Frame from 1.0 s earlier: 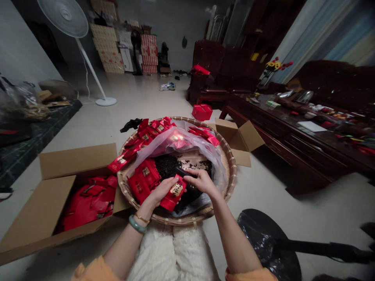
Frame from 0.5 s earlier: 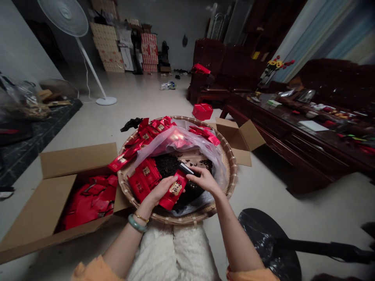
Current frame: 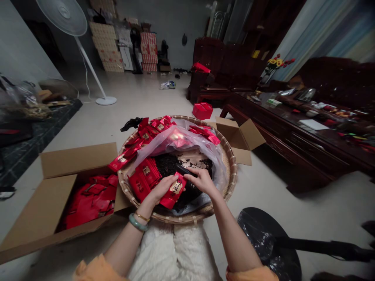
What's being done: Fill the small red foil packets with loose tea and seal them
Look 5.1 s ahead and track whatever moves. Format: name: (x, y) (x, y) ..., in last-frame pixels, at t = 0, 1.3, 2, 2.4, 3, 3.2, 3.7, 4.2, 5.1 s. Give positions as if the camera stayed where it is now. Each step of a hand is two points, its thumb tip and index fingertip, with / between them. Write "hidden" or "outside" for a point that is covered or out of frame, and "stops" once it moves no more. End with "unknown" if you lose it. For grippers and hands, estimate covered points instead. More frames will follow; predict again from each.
red foil tea packet: (173, 192) (173, 192) (175, 189) (172, 198) (181, 164) (206, 122) hidden hidden hidden
black handheld heat sealer: (189, 173) (189, 173) (200, 177) (204, 183) stops
left hand: (180, 175)/(182, 181) (180, 177)/(181, 182) (180, 176)/(182, 181) (182, 177)/(181, 179) (163, 169)/(168, 165) (156, 173)/(158, 167) (154, 182)/(153, 171) (153, 181)/(153, 177) (150, 178)/(152, 179)
right hand: (185, 176)/(183, 169) (184, 177)/(183, 170) (196, 173)/(196, 170) (180, 180)/(181, 184) (198, 157)/(200, 158) (208, 139)/(209, 140) (167, 181)/(165, 180) (163, 185)/(162, 184) (164, 186)/(162, 185)

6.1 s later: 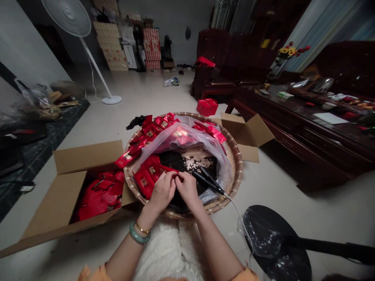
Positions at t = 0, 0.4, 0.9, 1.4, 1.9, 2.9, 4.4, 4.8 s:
red foil tea packet: (169, 173) (168, 173) (170, 173) (175, 179) (175, 181) (173, 185) (161, 173) (164, 174)
left hand: (172, 180)/(177, 174) (172, 183)/(177, 175) (172, 184)/(178, 174) (176, 185)/(181, 171) (169, 186)/(177, 175) (174, 189)/(179, 179) (165, 174)/(164, 163) (169, 175)/(167, 165)
right hand: (177, 177)/(172, 179) (175, 176)/(170, 178) (173, 176)/(167, 188) (184, 172)/(171, 176) (181, 172)/(171, 178) (172, 182)/(173, 193) (176, 170)/(178, 165) (191, 162)/(187, 163)

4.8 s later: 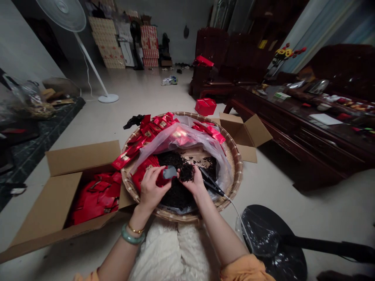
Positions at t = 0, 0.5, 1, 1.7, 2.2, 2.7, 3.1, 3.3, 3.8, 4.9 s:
red foil tea packet: (163, 176) (165, 178) (173, 173) (173, 172) (173, 172) (171, 172) (172, 177) (169, 178) (174, 178) (180, 178)
handful of loose tea leaves: (186, 173) (187, 172) (192, 160) (182, 163) hidden hidden hidden hidden hidden hidden
left hand: (169, 178)/(166, 167) (170, 180)/(168, 169) (176, 176)/(175, 166) (176, 175)/(173, 164) (176, 175)/(173, 165) (175, 174)/(170, 158) (172, 177)/(172, 164) (174, 179)/(170, 161) (177, 183)/(176, 175) (180, 181)/(180, 177)
right hand: (190, 163)/(186, 165) (191, 163)/(189, 162) (200, 149)/(195, 149) (194, 149)/(182, 152) (185, 155)/(173, 152) (181, 168)/(177, 159) (176, 175)/(172, 171) (174, 178)/(172, 175) (181, 179)/(179, 178) (184, 169)/(184, 182)

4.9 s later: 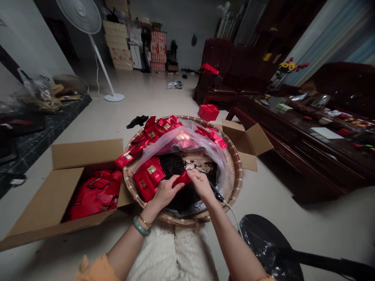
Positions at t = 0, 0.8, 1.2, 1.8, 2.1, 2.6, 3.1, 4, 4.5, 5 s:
red foil tea packet: (182, 180) (177, 186) (177, 189) (177, 192) (177, 193) (180, 186) (179, 188) (177, 198) (176, 184) (175, 185)
left hand: (182, 183)/(181, 179) (185, 191)/(182, 180) (186, 192)/(183, 186) (180, 177)/(181, 183) (180, 176)/(181, 183) (179, 175)/(179, 177) (181, 176)/(181, 170) (183, 179)/(181, 178) (176, 170)/(175, 170) (181, 186)/(182, 180)
right hand: (187, 171)/(185, 184) (182, 181)/(183, 188) (182, 181)/(184, 189) (184, 180)/(185, 181) (184, 179)/(186, 181) (186, 175)/(187, 175) (184, 176)/(185, 177) (184, 180)/(187, 182) (175, 193)/(175, 187) (188, 189)/(187, 179)

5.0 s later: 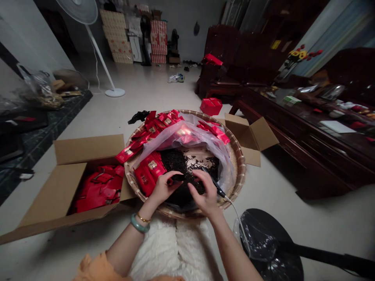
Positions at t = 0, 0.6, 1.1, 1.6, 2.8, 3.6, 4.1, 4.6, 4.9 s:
black handheld heat sealer: (217, 186) (217, 186) (217, 186) (217, 186) (217, 186) (217, 186) (201, 176) (192, 175) (189, 176)
red foil tea packet: (175, 180) hidden hidden hidden (180, 177) (179, 188) (178, 189) (181, 196) (180, 196)
left hand: (182, 182)/(182, 176) (173, 185)/(177, 182) (170, 181)/(166, 182) (174, 177)/(171, 176) (177, 165)/(179, 156) (188, 180)/(187, 175) (188, 183)/(186, 178) (192, 188)/(191, 183) (192, 188)/(191, 185)
right hand: (188, 185)/(187, 175) (184, 184)/(183, 184) (180, 188)/(185, 181) (180, 178)/(182, 176) (181, 167)/(183, 158) (192, 170)/(192, 167) (202, 181)/(204, 172) (191, 182)/(189, 170) (188, 180)/(184, 174)

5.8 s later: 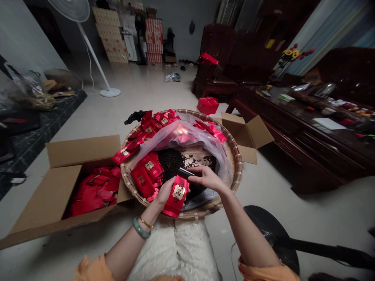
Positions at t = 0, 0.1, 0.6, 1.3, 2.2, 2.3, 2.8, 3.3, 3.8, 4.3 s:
black handheld heat sealer: (190, 174) (190, 174) (189, 173) (189, 174) (190, 173) (192, 172) (201, 174) (209, 182) stops
red foil tea packet: (176, 196) (177, 195) (177, 195) (177, 196) (176, 196) (177, 193) (178, 194) (178, 197) (201, 130) (206, 125)
left hand: (177, 175)/(188, 185) (177, 175)/(188, 185) (177, 176)/(188, 186) (177, 176)/(188, 186) (178, 176)/(187, 185) (177, 176)/(187, 185) (180, 176)/(188, 183) (183, 174)/(182, 177) (160, 168)/(162, 164) (158, 176)/(156, 167)
right hand: (189, 177)/(186, 170) (187, 177)/(184, 171) (187, 177)/(183, 172) (187, 177)/(183, 171) (188, 178)/(185, 170) (191, 174)/(189, 166) (195, 171)/(192, 171) (185, 176)/(186, 182) (215, 140)/(215, 136) (179, 177)/(177, 174)

